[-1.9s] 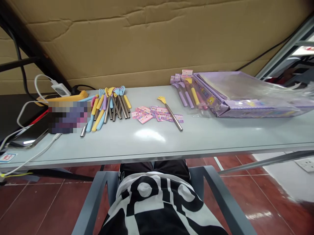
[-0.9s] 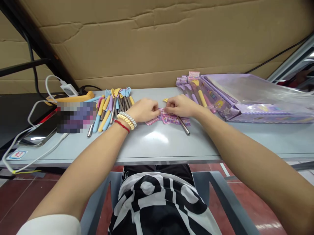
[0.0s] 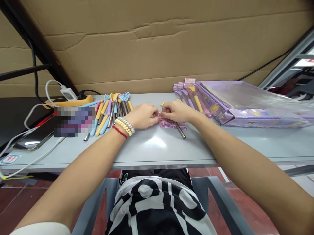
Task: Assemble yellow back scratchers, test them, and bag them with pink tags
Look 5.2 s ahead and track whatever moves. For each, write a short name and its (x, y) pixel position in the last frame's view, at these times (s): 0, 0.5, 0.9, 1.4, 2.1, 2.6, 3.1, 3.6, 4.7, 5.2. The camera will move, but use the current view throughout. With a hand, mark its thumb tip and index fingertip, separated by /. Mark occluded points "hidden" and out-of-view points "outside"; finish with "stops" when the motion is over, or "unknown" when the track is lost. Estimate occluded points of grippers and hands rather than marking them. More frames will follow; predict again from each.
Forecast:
telescopic metal back scratcher with yellow claw: (176, 123) (176, 123) (176, 123) (176, 121) (176, 112) (175, 112) (193, 89) (193, 88) (181, 95) (180, 96)
yellow handle sleeve: (130, 106) (130, 106) (130, 106) (130, 106) hidden hidden (149, 102) (155, 104) (152, 105) (151, 106)
left hand: (158, 117)/(155, 118) (155, 116)/(154, 117) (158, 119)/(158, 115) (160, 122)/(157, 121) (133, 105)/(130, 105) (137, 108)/(132, 108) (142, 106)/(141, 104) (148, 106)/(148, 106) (154, 105)/(149, 108) (155, 105)/(148, 111)
right hand: (163, 115)/(166, 117) (162, 116)/(165, 117) (170, 114)/(172, 115) (170, 117)/(172, 115) (171, 107)/(172, 106) (172, 105)/(173, 104) (190, 88)/(188, 83) (188, 87)/(193, 82) (180, 93)/(186, 87) (178, 91)/(185, 90)

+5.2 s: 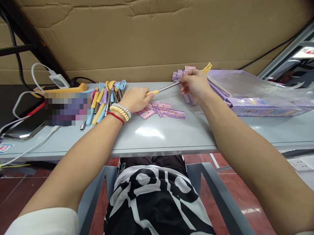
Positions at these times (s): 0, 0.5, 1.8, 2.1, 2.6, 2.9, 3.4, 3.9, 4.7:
telescopic metal back scratcher with yellow claw: (181, 81) (180, 82) (169, 82) (171, 89) (169, 94) (167, 95) (162, 93) (164, 90) (161, 91)
yellow handle sleeve: (150, 93) (150, 92) (144, 91) (145, 94) (145, 97) (144, 97) (134, 94) (134, 90) (145, 90)
left hand: (153, 94)/(146, 100) (154, 92)/(146, 100) (151, 89)/(141, 99) (153, 93)/(142, 101) (153, 98)/(141, 104) (152, 98)/(141, 103) (145, 94)/(135, 96) (134, 88)/(135, 88) (145, 88)/(144, 89)
right hand: (178, 79)/(185, 78) (175, 80)/(182, 81) (189, 69)/(193, 66) (179, 83)/(182, 86) (175, 91)/(181, 92) (171, 90)/(179, 93) (165, 94)/(178, 98) (168, 93)/(171, 93) (159, 93)/(164, 95)

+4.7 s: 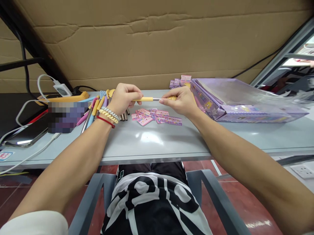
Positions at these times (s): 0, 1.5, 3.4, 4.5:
telescopic metal back scratcher with yellow claw: (158, 99) (155, 100) (172, 77) (159, 78)
yellow handle sleeve: (143, 99) hidden (87, 86) (56, 83)
left hand: (142, 97)/(142, 98) (153, 100)/(152, 103) (105, 82)/(105, 89) (78, 78)/(78, 86)
right hand: (156, 102)/(161, 103) (159, 96)/(163, 94) (254, 68)/(262, 70) (250, 68)/(253, 67)

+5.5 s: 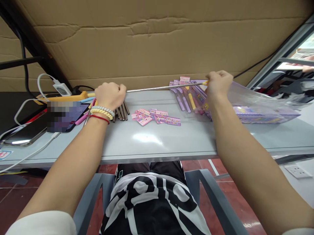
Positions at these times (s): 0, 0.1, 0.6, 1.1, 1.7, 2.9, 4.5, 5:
telescopic metal back scratcher with yellow claw: (162, 88) (162, 90) (156, 96) (148, 102) (151, 102) (150, 98) (164, 74) (178, 78)
yellow handle sleeve: (101, 94) (102, 98) (109, 101) (120, 106) (124, 107) (125, 102) (89, 84) (87, 84)
left hand: (122, 85)/(118, 94) (129, 87)/(124, 96) (146, 90)/(135, 101) (159, 95)/(147, 108) (163, 97)/(148, 110) (145, 98)/(144, 100) (108, 81)/(110, 84) (108, 82)/(109, 86)

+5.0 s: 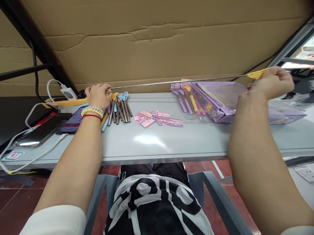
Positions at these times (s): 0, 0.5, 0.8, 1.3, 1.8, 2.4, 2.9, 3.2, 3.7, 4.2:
telescopic metal back scratcher with yellow claw: (179, 81) (173, 84) (165, 83) (161, 88) (149, 92) (149, 94) (150, 100) (148, 101) stops
yellow handle sleeve: (92, 88) (90, 89) (90, 88) (97, 96) (96, 97) (109, 99) (121, 104) (123, 106) stops
left hand: (112, 86)/(112, 90) (108, 83)/(110, 92) (108, 80)/(111, 91) (116, 85)/(113, 93) (115, 87)/(111, 93) (129, 90)/(125, 96) (141, 92)/(137, 100) (147, 94)/(142, 103) (148, 95)/(142, 104) (149, 96)/(142, 105)
right hand: (272, 68)/(264, 69) (257, 76)/(256, 75) (238, 73)/(236, 73) (216, 75)/(220, 75) (186, 85)/(190, 86) (172, 87)/(179, 87) (160, 92)/(168, 93) (155, 96)/(162, 96) (155, 98)/(161, 98) (155, 97)/(161, 98)

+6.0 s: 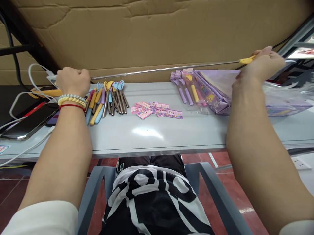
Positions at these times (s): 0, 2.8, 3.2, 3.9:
telescopic metal back scratcher with yellow claw: (162, 69) (147, 91) (146, 92) (145, 92)
left hand: (83, 72)/(78, 74) (138, 84)/(133, 92) (141, 85)/(136, 95) (143, 84)/(138, 96)
right hand: (273, 47)/(249, 57) (151, 90)/(160, 84) (150, 92)/(157, 85) (150, 93)/(158, 89)

